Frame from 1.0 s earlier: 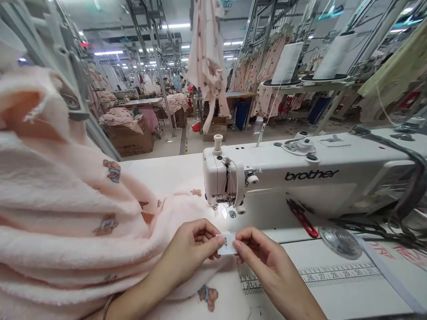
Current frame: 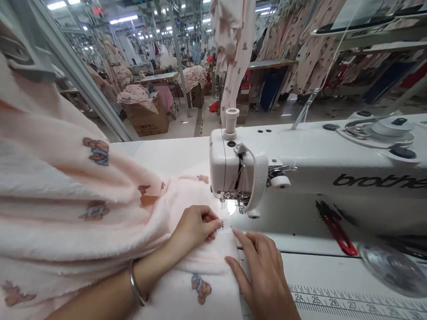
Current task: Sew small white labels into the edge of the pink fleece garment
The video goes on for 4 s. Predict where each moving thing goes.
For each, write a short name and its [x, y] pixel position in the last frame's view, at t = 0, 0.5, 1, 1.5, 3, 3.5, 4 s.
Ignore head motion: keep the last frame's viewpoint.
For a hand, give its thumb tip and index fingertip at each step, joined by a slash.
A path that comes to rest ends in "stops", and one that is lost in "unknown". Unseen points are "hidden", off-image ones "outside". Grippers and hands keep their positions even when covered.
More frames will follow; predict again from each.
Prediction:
small white label: [225, 226] [223, 227] [224, 228] [222, 228] [222, 211] stops
pink fleece garment with bear print: [107, 213] [108, 214] [109, 213] [108, 213] [117, 200] stops
left hand: [224, 222]/[220, 227] [221, 224]/[218, 228] [220, 225]/[218, 229] [210, 229]/[215, 217] [205, 240]/[222, 223] [202, 237]/[224, 220] [204, 233]/[223, 216]

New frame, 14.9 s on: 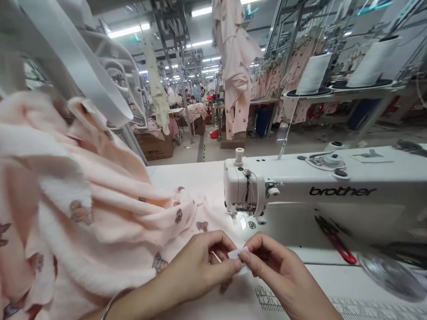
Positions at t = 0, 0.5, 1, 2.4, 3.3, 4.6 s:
small white label: [237, 257] [240, 249] [239, 233] [238, 240] [238, 238] [236, 228]
pink fleece garment with bear print: [100, 218] [100, 218] [143, 224] [150, 226] [145, 224] [148, 218]
left hand: [245, 264]/[236, 265] [238, 242]/[228, 246] [235, 231]/[233, 235] [235, 237]/[231, 240] [229, 272]/[238, 248] [225, 254]/[235, 236]
right hand: [241, 246]/[245, 259] [252, 249]/[250, 254] [252, 269]/[253, 278] [248, 271]/[245, 246] [249, 270]/[243, 245] [257, 229]/[244, 221]

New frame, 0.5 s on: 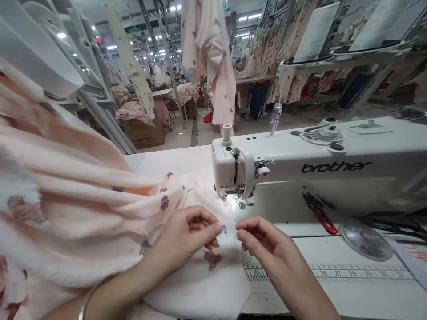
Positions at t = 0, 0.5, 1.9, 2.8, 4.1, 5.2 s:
small white label: [228, 233] [229, 216] [229, 221] [228, 220] [226, 211] [222, 202]
pink fleece garment with bear print: [103, 218] [127, 214] [137, 215] [131, 213] [134, 206] [138, 203]
left hand: [225, 227]/[216, 230] [225, 214]/[223, 218] [226, 219]/[222, 222] [219, 253]/[229, 230] [216, 236]/[226, 218] [213, 224]/[222, 210]
right hand: [240, 232]/[239, 236] [241, 248]/[242, 256] [238, 250]/[235, 227] [239, 249]/[233, 227] [247, 210]/[235, 203] [251, 230]/[230, 211]

